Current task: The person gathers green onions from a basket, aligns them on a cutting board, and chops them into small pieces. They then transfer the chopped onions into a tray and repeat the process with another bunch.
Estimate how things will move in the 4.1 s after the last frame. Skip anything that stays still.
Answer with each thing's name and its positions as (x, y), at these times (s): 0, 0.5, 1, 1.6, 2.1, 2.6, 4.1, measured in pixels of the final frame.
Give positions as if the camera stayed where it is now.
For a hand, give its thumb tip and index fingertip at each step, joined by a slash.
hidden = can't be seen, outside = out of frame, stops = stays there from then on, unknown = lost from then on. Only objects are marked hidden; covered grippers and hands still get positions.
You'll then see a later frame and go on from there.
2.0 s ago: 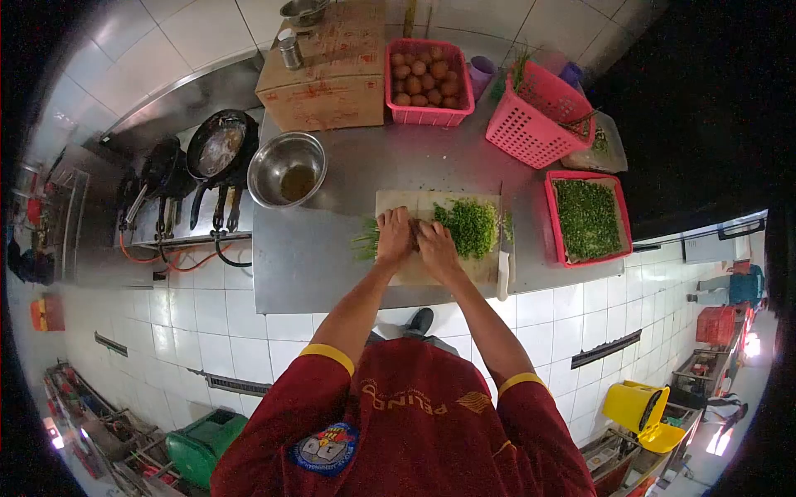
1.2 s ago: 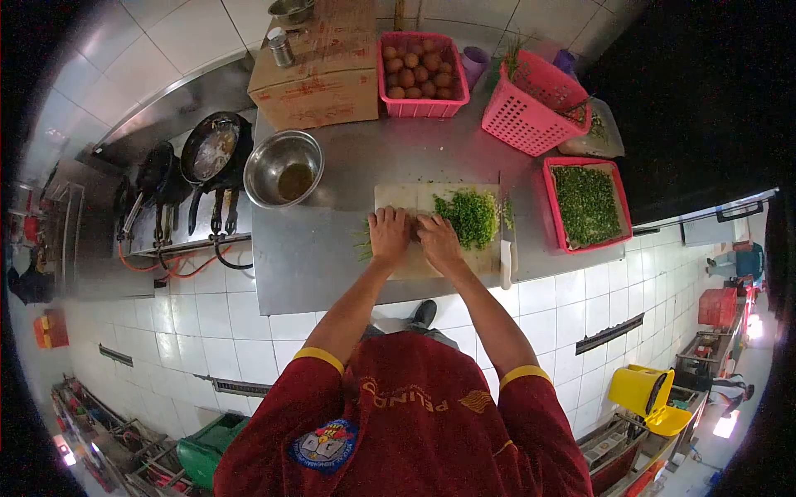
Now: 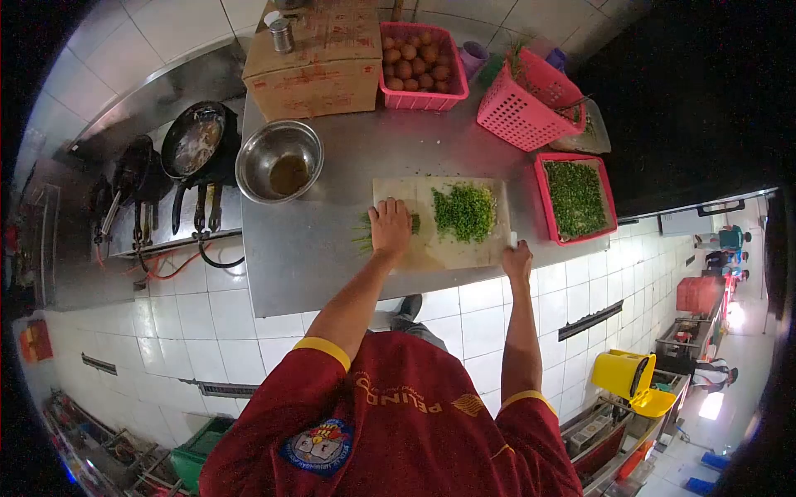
white-handled kitchen knife: (511, 224) (425, 224) (423, 233) (421, 230) (420, 236) (419, 213) (416, 231)
right hand: (502, 246)/(511, 244) (428, 251)/(437, 252) (425, 258)/(434, 264) (415, 259)/(425, 262) (420, 265)/(433, 265) (419, 238)/(429, 244) (418, 257)/(429, 262)

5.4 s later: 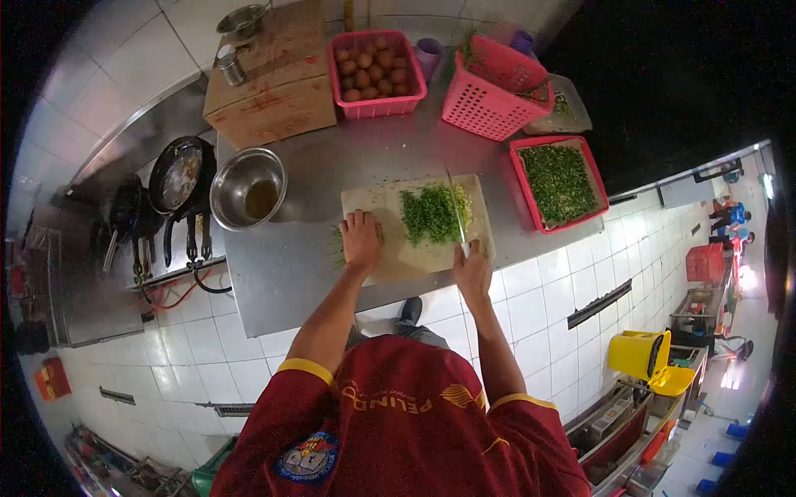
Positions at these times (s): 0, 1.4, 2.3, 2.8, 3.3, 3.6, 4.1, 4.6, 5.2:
white-handled kitchen knife: (460, 225) (479, 230) (479, 230) (478, 225) (485, 224) (412, 227) (392, 244) (391, 236) (392, 254)
right hand: (459, 246)/(472, 247) (387, 246)/(388, 241) (395, 243)/(391, 234) (469, 246)/(487, 237) (480, 244)/(491, 242) (415, 263)/(424, 261) (394, 271)/(407, 275) (387, 270)/(399, 265) (393, 293)/(404, 293)

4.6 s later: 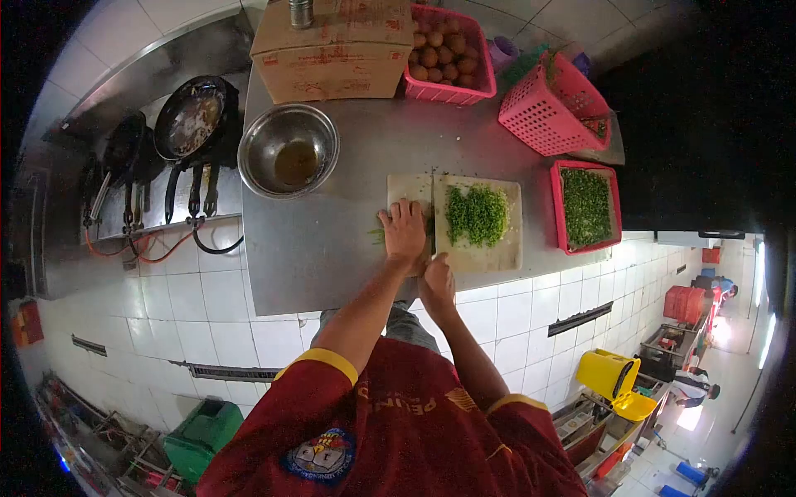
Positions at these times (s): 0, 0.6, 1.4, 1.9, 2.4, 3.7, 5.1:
white-handled kitchen knife: (433, 230) (433, 250) (431, 237) (432, 252) (433, 228) (482, 240) (519, 243)
left hand: (416, 216)/(410, 206) (416, 217)/(411, 206) (418, 215)/(413, 206) (417, 214)/(412, 207) (417, 216)/(412, 209) (419, 213)/(411, 211) (412, 240)/(417, 223)
right hand: (425, 265)/(436, 261) (429, 291)/(439, 291) (425, 273)/(436, 270) (430, 285)/(440, 288) (433, 256)/(443, 261) (478, 260)/(487, 264) (431, 235)/(426, 228)

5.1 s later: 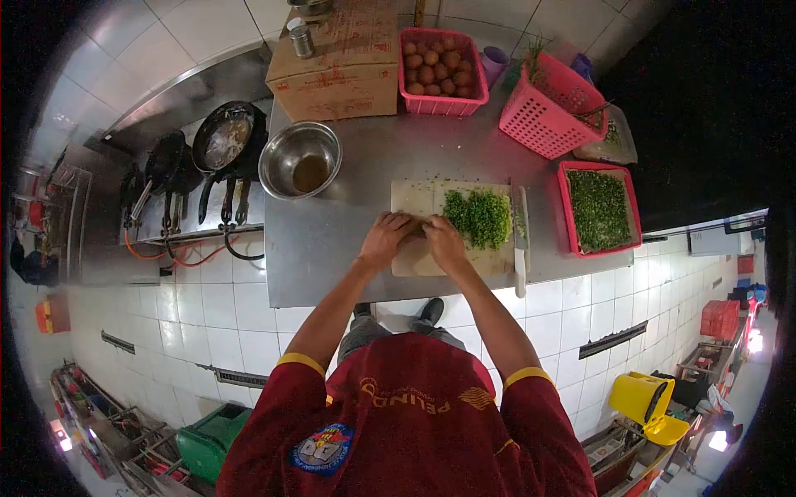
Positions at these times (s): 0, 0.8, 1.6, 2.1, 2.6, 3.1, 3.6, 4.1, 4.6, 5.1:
white-handled kitchen knife: (519, 240) (519, 240) (518, 237) (449, 229) (429, 236) (431, 234) (429, 245) (428, 233) (426, 222) (424, 218)
left hand: (411, 239)/(416, 224) (413, 219)/(410, 209) stops
right hand: (430, 235)/(426, 229) (437, 234)/(432, 228) (510, 259)/(523, 256) (449, 261)/(456, 265) (429, 263)/(439, 269) (424, 266)/(435, 268) (424, 279)/(436, 281) (426, 263)/(439, 264) (425, 245)/(437, 252) (421, 247)/(434, 248)

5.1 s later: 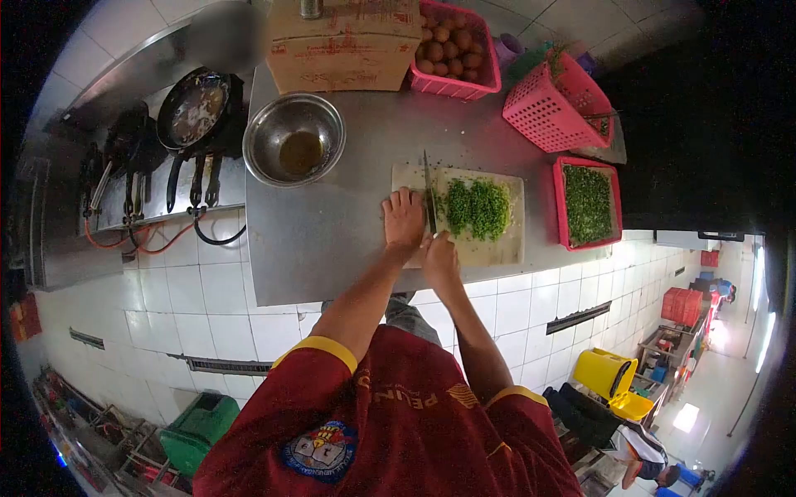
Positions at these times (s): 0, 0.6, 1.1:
right hand: (427, 240)/(438, 241) (419, 260)/(433, 256) (429, 242)/(439, 244)

